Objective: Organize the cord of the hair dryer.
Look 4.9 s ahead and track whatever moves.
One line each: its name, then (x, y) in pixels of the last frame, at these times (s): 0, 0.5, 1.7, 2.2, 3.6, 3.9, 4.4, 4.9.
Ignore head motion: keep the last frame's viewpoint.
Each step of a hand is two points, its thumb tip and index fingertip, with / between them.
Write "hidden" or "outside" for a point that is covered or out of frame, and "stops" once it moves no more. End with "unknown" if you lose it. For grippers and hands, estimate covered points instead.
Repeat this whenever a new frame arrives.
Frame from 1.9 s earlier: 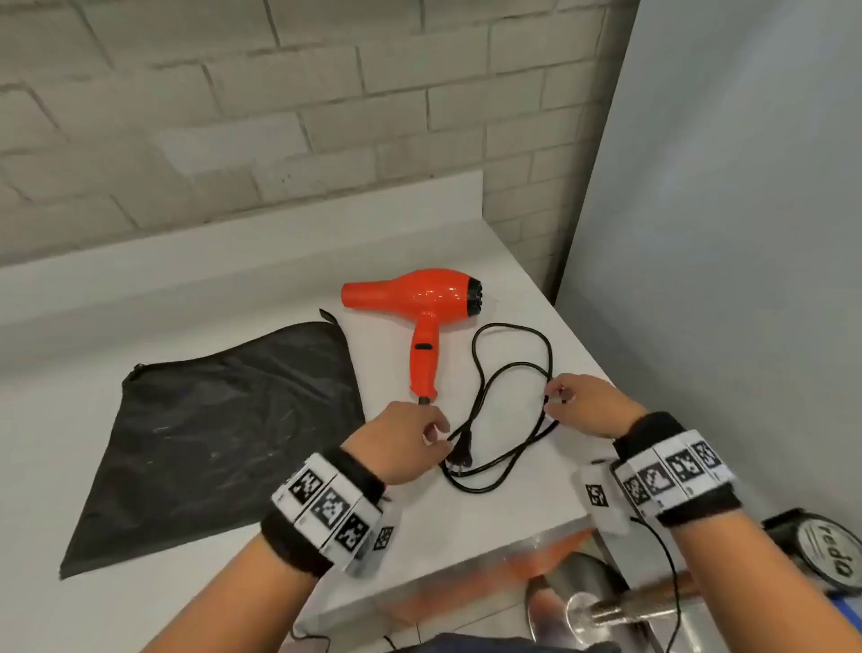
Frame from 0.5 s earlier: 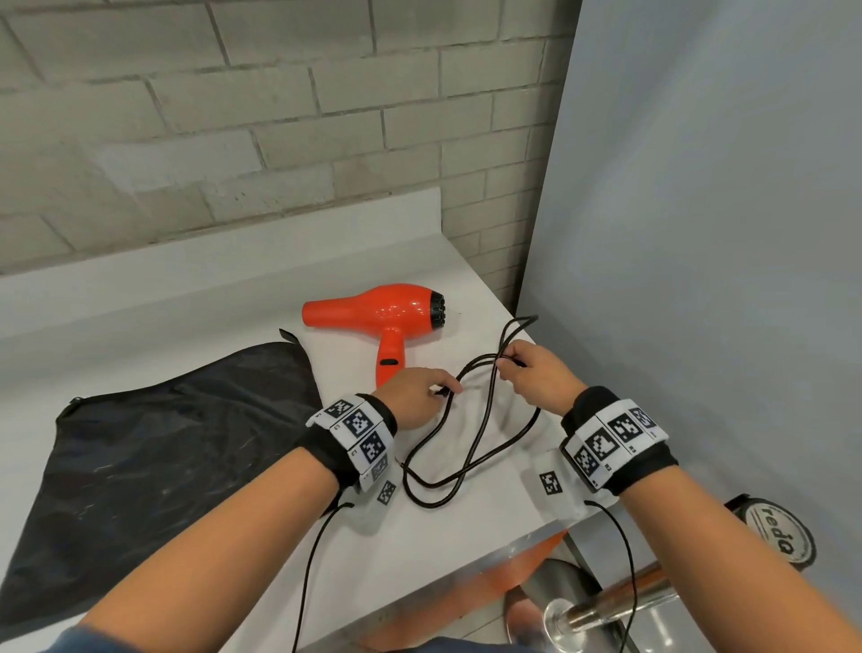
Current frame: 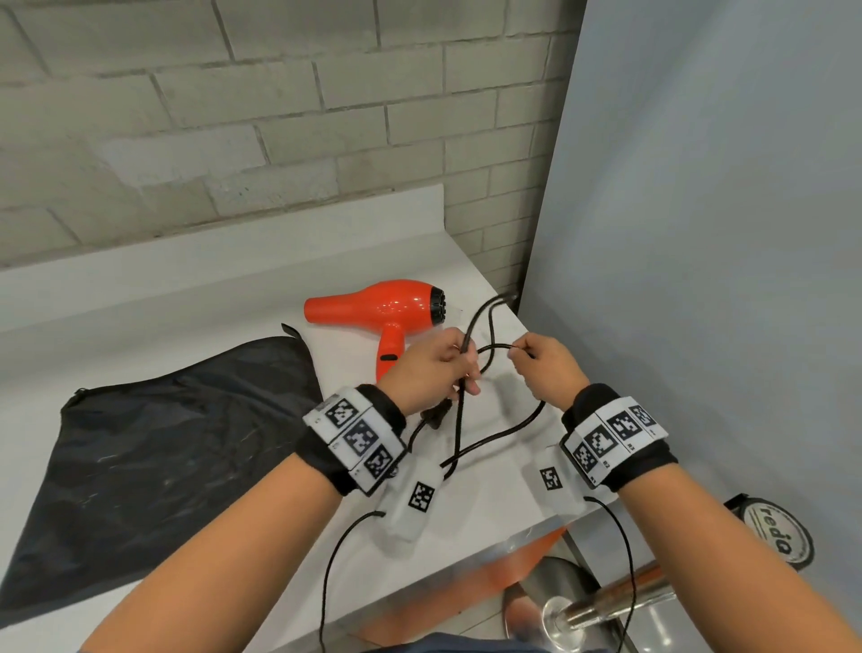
black hair dryer cord: (462, 401) (445, 402) (504, 430) (506, 416) (482, 375) (471, 388) (438, 370) (431, 413)
left hand: (473, 354)/(477, 356) (438, 378)/(450, 373) (440, 352)/(435, 363) (446, 357)/(453, 371) (382, 325)/(393, 337) (359, 328)/(370, 328) (426, 322)/(436, 306) (398, 339)/(424, 336)
right hand: (513, 347)/(511, 357) (496, 370)/(499, 375) (451, 350)/(445, 342) (481, 340)/(487, 350) (560, 353)/(549, 358) (634, 357)/(626, 366) (569, 287)/(546, 291) (446, 303)/(425, 296)

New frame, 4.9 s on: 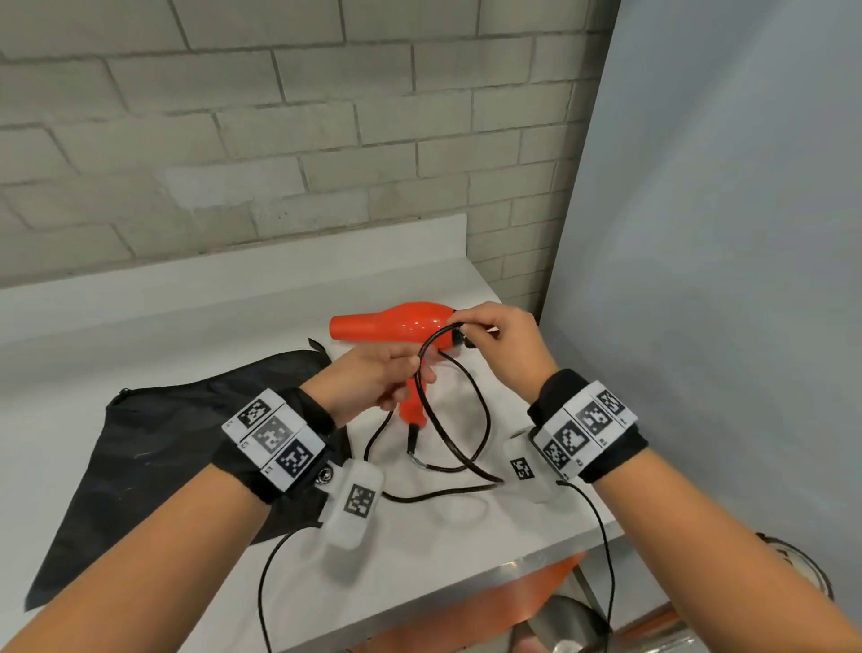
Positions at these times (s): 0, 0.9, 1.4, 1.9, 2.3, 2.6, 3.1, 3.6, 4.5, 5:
orange hair dryer: (408, 323) (408, 323) (408, 323) (408, 323) (408, 323) (408, 323) (416, 326) (413, 317) (430, 335) (423, 353)
black hair dryer cord: (446, 428) (438, 394) (439, 400) (440, 375) (553, 427) (514, 450) (506, 480) (506, 480) (516, 416) (495, 417)
left hand: (419, 356)/(443, 354) (379, 304)/(401, 304) (398, 284)/(419, 283) (406, 240)/(427, 247) (481, 429)/(488, 432) (482, 470)/(488, 473) (422, 379)/(406, 356) (428, 386)/(422, 377) (419, 383)/(400, 370) (411, 371)/(401, 335)
right hand: (464, 325)/(445, 317) (485, 351)/(481, 353) (521, 395)/(510, 361) (523, 350)/(520, 360) (542, 407)/(544, 408) (517, 418)/(525, 408) (482, 387)/(486, 367) (401, 402)/(414, 391) (495, 313)/(501, 292) (461, 284)/(450, 257)

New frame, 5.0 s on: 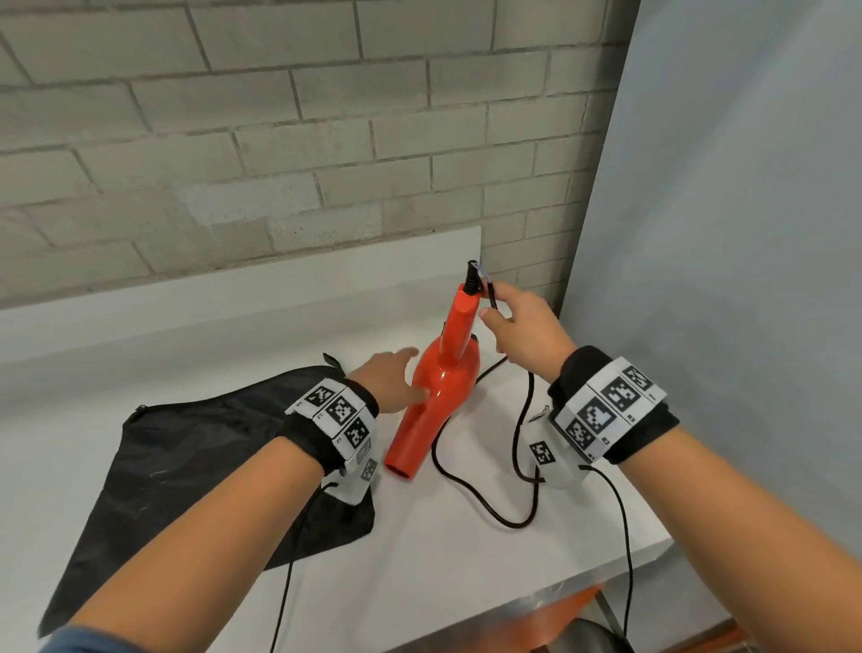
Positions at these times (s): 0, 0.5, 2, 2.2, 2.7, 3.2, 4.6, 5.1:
orange hair dryer: (446, 373) (449, 374) (470, 370) (471, 376) (471, 373) (465, 374) (469, 378) (454, 376)
black hair dryer cord: (519, 438) (541, 433) (504, 274) (501, 277) (489, 275) (491, 264) (486, 267) (484, 267)
left hand: (429, 389)/(419, 350) (482, 297)/(510, 260) (481, 195)/(509, 213) (491, 203)/(516, 224) (504, 215)/(530, 244) (495, 212)/(506, 255) (471, 206)/(515, 249) (478, 218)/(494, 260)
right hand: (482, 300)/(470, 273) (483, 295)/(479, 294) (509, 318)/(506, 282) (506, 325)/(499, 290) (494, 269)/(490, 264) (504, 223)/(506, 246) (486, 237)/(483, 232) (502, 236)/(492, 259)

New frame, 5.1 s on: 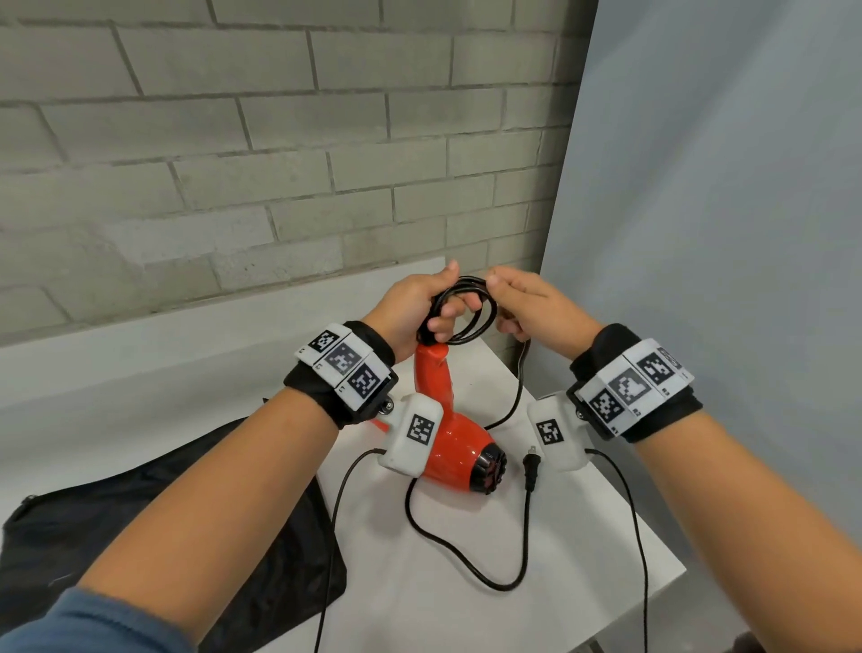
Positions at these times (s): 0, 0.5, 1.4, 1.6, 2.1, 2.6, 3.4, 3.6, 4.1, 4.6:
orange hair dryer: (451, 446) (442, 440) (451, 445) (437, 456) (426, 460) (415, 431) (409, 435) (412, 439) (420, 438) (421, 438)
black hair dryer cord: (463, 310) (457, 309) (454, 292) (460, 297) (484, 322) (456, 303) (434, 312) (428, 310) (438, 307) (446, 304)
left hand: (457, 259)/(477, 304) (453, 265)/(460, 297) (451, 269)/(468, 258) (462, 273)/(477, 271) (483, 269)/(467, 332) (455, 250)/(456, 317) (429, 266)/(439, 311) (423, 266)/(444, 314) (427, 283)/(445, 294) (424, 278)/(442, 296)
right hand: (482, 277)/(472, 301) (480, 277)/(474, 303) (474, 361)/(457, 356) (475, 338)/(457, 331) (469, 307)/(463, 300) (458, 294)/(457, 276) (445, 336)/(423, 296) (450, 297)/(435, 316) (450, 288)/(442, 301) (521, 456)/(553, 476)

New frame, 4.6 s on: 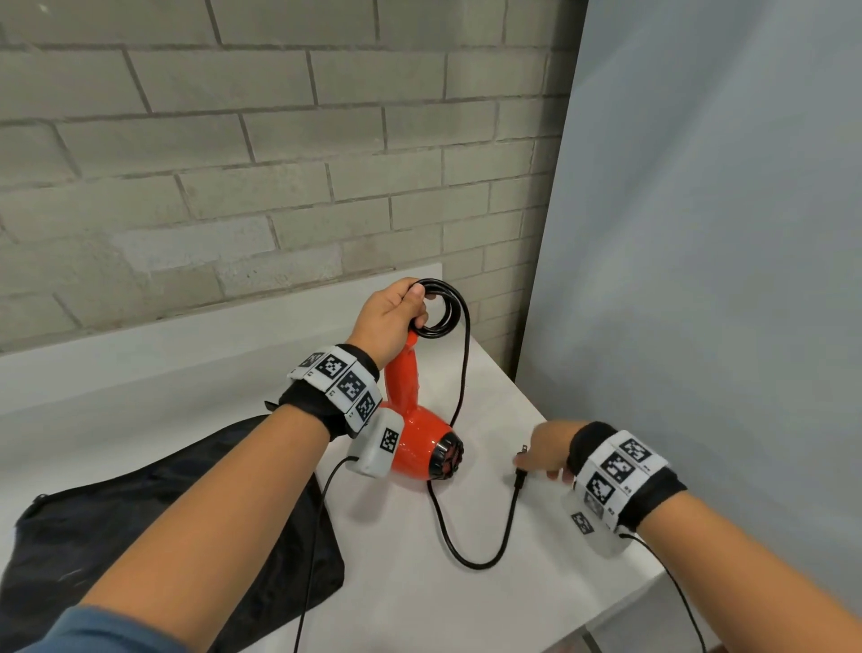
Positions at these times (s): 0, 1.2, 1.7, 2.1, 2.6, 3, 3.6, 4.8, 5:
orange hair dryer: (415, 436) (421, 438) (413, 436) (410, 436) (415, 433) (411, 434) (406, 434) (398, 430) (399, 432)
black hair dryer cord: (439, 308) (456, 318) (444, 319) (444, 318) (448, 316) (448, 317) (442, 324) (434, 335) (431, 332)
left hand: (417, 283)/(434, 300) (436, 292)/(434, 306) (434, 301)/(443, 303) (431, 299)/(443, 296) (436, 295)/(447, 287) (437, 299)/(449, 295) (432, 296)/(447, 298) (410, 301)/(423, 305) (412, 299)/(431, 297)
right hand: (513, 454)/(543, 473) (457, 340)/(484, 322) (432, 335)/(455, 315) (440, 337)/(445, 311) (456, 336)/(460, 291) (448, 313)/(479, 277) (480, 330)/(485, 352) (456, 401)/(458, 380) (417, 342)/(417, 330)

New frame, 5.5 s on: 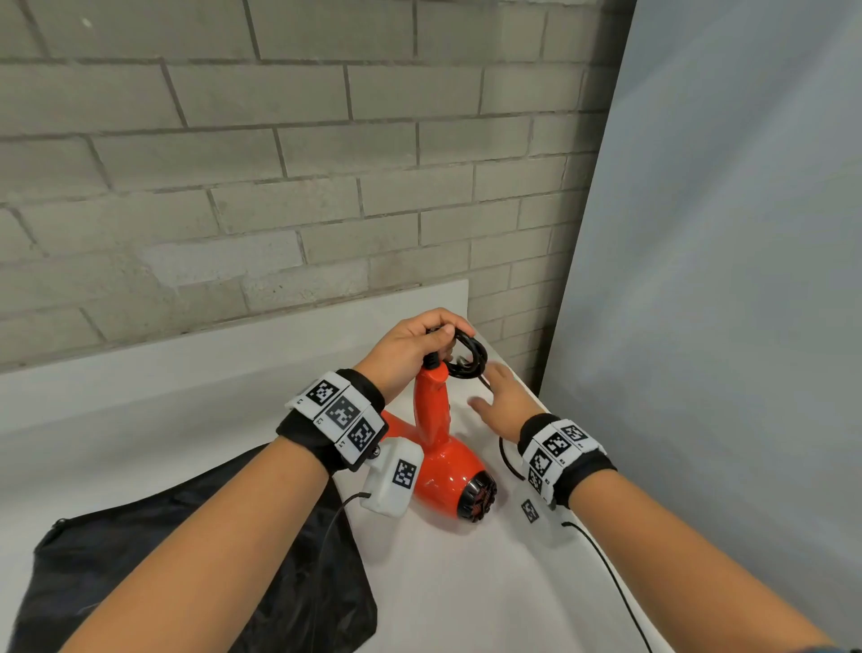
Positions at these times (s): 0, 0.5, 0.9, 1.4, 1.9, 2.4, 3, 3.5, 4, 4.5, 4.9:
orange hair dryer: (442, 470) (442, 471) (437, 470) (439, 460) (441, 461) (450, 460) (454, 461) (451, 463) (451, 459) (454, 455) (454, 451)
black hair dryer cord: (465, 355) (461, 359) (459, 355) (452, 340) (459, 327) (469, 334) (475, 340) stops
left hand: (456, 327)/(473, 334) (465, 331)/(466, 340) (459, 327)/(475, 322) (445, 312)/(453, 330) (441, 297)/(454, 306) (468, 302)/(472, 309) (470, 313)/(475, 308) (463, 306)/(477, 314) (455, 299)/(483, 312) (471, 304)/(495, 313) (466, 304)/(494, 312)
right hand: (470, 396)/(470, 364) (485, 351)/(474, 360) (493, 313)/(488, 334) (469, 328)/(465, 343) (459, 346)/(457, 344) (471, 345)/(480, 349) (586, 520)/(598, 496) (601, 443)/(594, 447) (535, 368)/(534, 387) (492, 346)/(485, 335) (486, 340)/(485, 303)

